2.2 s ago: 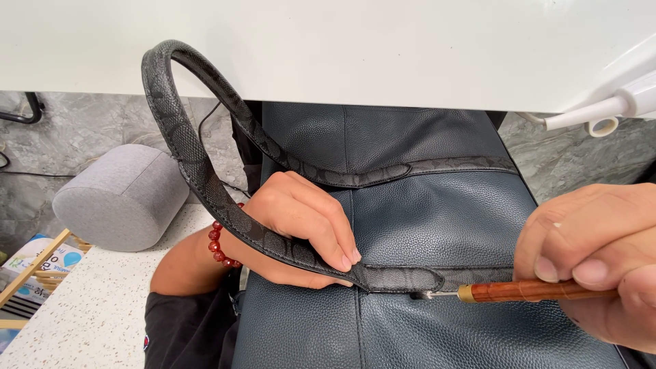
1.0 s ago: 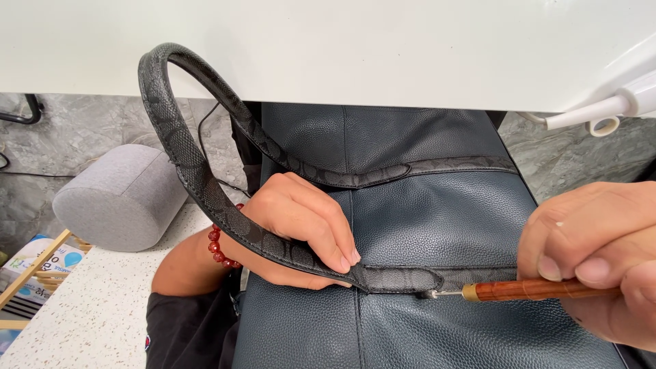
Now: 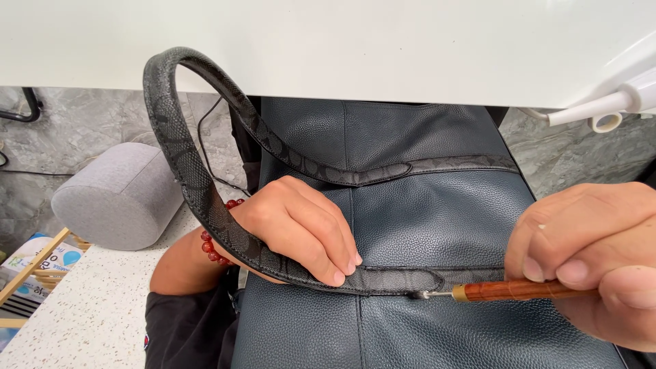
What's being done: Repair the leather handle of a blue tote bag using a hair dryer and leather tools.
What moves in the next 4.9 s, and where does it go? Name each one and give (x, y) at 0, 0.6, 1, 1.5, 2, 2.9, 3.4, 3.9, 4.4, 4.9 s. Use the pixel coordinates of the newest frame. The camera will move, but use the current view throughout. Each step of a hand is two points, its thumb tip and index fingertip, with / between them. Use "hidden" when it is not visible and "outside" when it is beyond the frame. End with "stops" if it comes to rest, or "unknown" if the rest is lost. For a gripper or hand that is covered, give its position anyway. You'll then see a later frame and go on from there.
wooden-handled edge paint applicator: (524, 290) (532, 288) (533, 290) (523, 291) (527, 290) (527, 290) (500, 267) (511, 271) (507, 275) (512, 276)
left hand: (311, 289)/(331, 280) (309, 290)/(332, 281) (317, 289)/(330, 280) (322, 288)/(330, 281) (319, 290)/(330, 281) (326, 287)/(330, 279) (329, 287)/(332, 279) stops
right hand: (613, 265)/(572, 266) (625, 266)/(588, 266) (615, 265)/(591, 266) (615, 268)/(578, 267) (623, 269)/(584, 268) (579, 260)/(579, 257) (566, 219)/(528, 239) (582, 229)/(545, 243) (575, 238)/(538, 246) (585, 235)/(546, 253)

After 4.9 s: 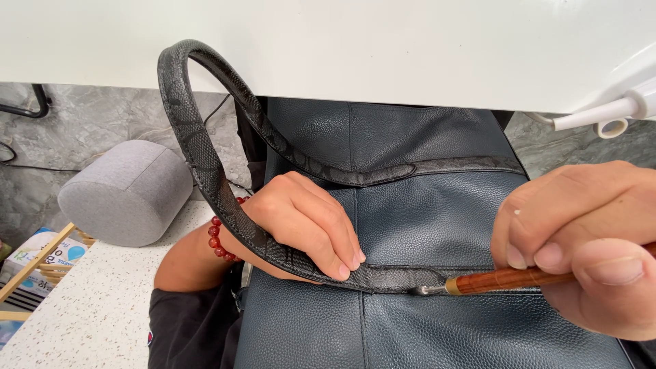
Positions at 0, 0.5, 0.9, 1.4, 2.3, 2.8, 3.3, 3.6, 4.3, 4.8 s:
blue leather tote bag: (410, 233) (409, 234) (411, 235) (407, 240) (408, 222) (407, 213) (408, 219) (396, 206) (387, 199) (381, 207)
wooden-handled edge paint applicator: (522, 277) (526, 281) (533, 285) (597, 219) outside outside outside outside outside outside
left hand: (338, 283)/(337, 275) (336, 284)/(337, 278) (333, 285)/(337, 279) (322, 282)/(327, 269) (304, 239)/(298, 231) (302, 229)/(294, 217) (302, 231)/(298, 221) (296, 215)/(287, 206) (274, 206)/(270, 200) (273, 212)/(269, 205)
right hand: (599, 236)/(558, 254) (607, 240)/(562, 260) (551, 264)/(580, 257) outside outside outside outside outside outside outside

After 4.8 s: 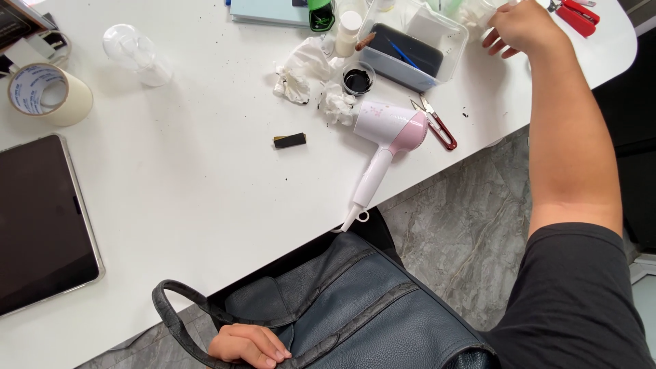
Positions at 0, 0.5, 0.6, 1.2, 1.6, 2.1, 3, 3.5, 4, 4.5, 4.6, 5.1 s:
blue leather tote bag: (343, 313) (346, 315) (347, 323) (313, 322) (312, 320) (302, 319) (306, 317) (309, 317) (312, 317) stops
cotton swab: hidden hidden hidden (337, 310) (327, 338) (319, 337) (321, 335) (323, 335) (322, 341) stops
left hand: (269, 365)/(268, 363) outside/(280, 366) outside outside outside outside outside outside outside outside stops
right hand: (491, 18)/(488, 22) (491, 4)/(494, 5) (480, 24)/(481, 23) (345, 298)/(343, 297) (336, 340)/(328, 331) (324, 344)/(320, 342) (324, 344)/(323, 343) (324, 348)/(329, 346) (324, 353)/(330, 350) (326, 354)/(332, 350) stops

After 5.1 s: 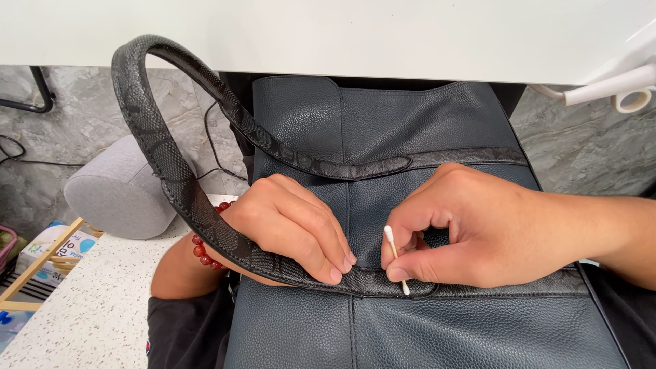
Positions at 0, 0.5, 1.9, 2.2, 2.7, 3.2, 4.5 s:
cotton swab: (397, 260) (397, 263) (400, 267) (397, 266) (396, 267) (399, 263) (393, 276)
left hand: (322, 288)/(327, 277) (316, 294)/(329, 278) (316, 292)/(330, 279) (318, 290)/(330, 277) (316, 289)/(328, 278) (312, 299)/(325, 288) (307, 305)/(322, 292)
right hand: (397, 281)/(406, 281) (398, 283)/(403, 282) (400, 290)/(405, 286) (399, 286)/(401, 285) (397, 287)/(399, 286) (400, 287)/(408, 284) (396, 299)/(396, 285)

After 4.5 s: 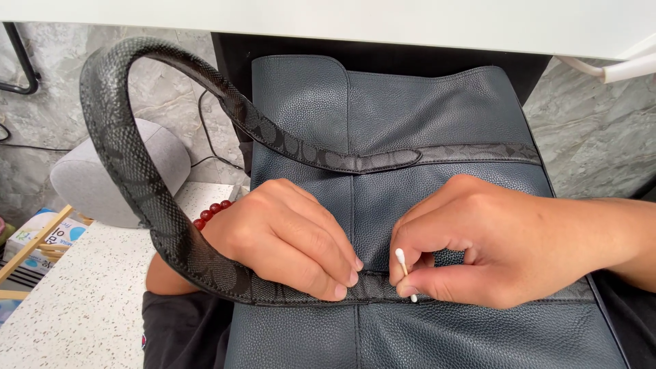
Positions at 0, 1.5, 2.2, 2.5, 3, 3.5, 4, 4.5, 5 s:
blue leather tote bag: (408, 223) (415, 225) (415, 227) (414, 228) (416, 228) (417, 229) (418, 229) (417, 231) (416, 239)
cotton swab: (407, 276) (398, 272) (395, 273) (393, 273) (392, 272) (391, 272) (396, 273) (408, 280) (467, 248)
right hand: (410, 300)/(409, 286) (401, 296)/(397, 287) (399, 293)/(398, 285) (395, 294)/(397, 287) (393, 293)/(397, 286) (392, 293)/(394, 290) (398, 294)/(399, 289) (408, 303)/(415, 296) (455, 262)/(460, 262)

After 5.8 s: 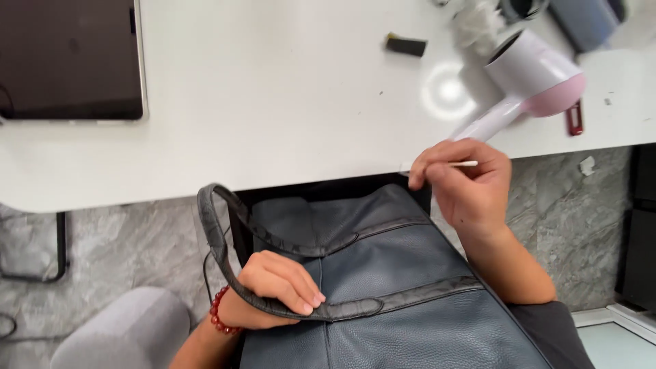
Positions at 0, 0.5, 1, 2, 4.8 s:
blue leather tote bag: (374, 282) (370, 282) (370, 297) (304, 273) (354, 196)
cotton swab: (451, 165) (487, 74) (471, 94) (442, 132) hidden
left hand: (310, 324)/(305, 315) (297, 321)/(292, 312) (305, 330)/(303, 322) outside/(218, 367) (258, 288)/(254, 275)
right hand: (434, 167)/(435, 164) (478, 51)/(484, 52) (485, 108)/(495, 91) (405, 237)/(384, 157) (498, 158)/(499, 145)

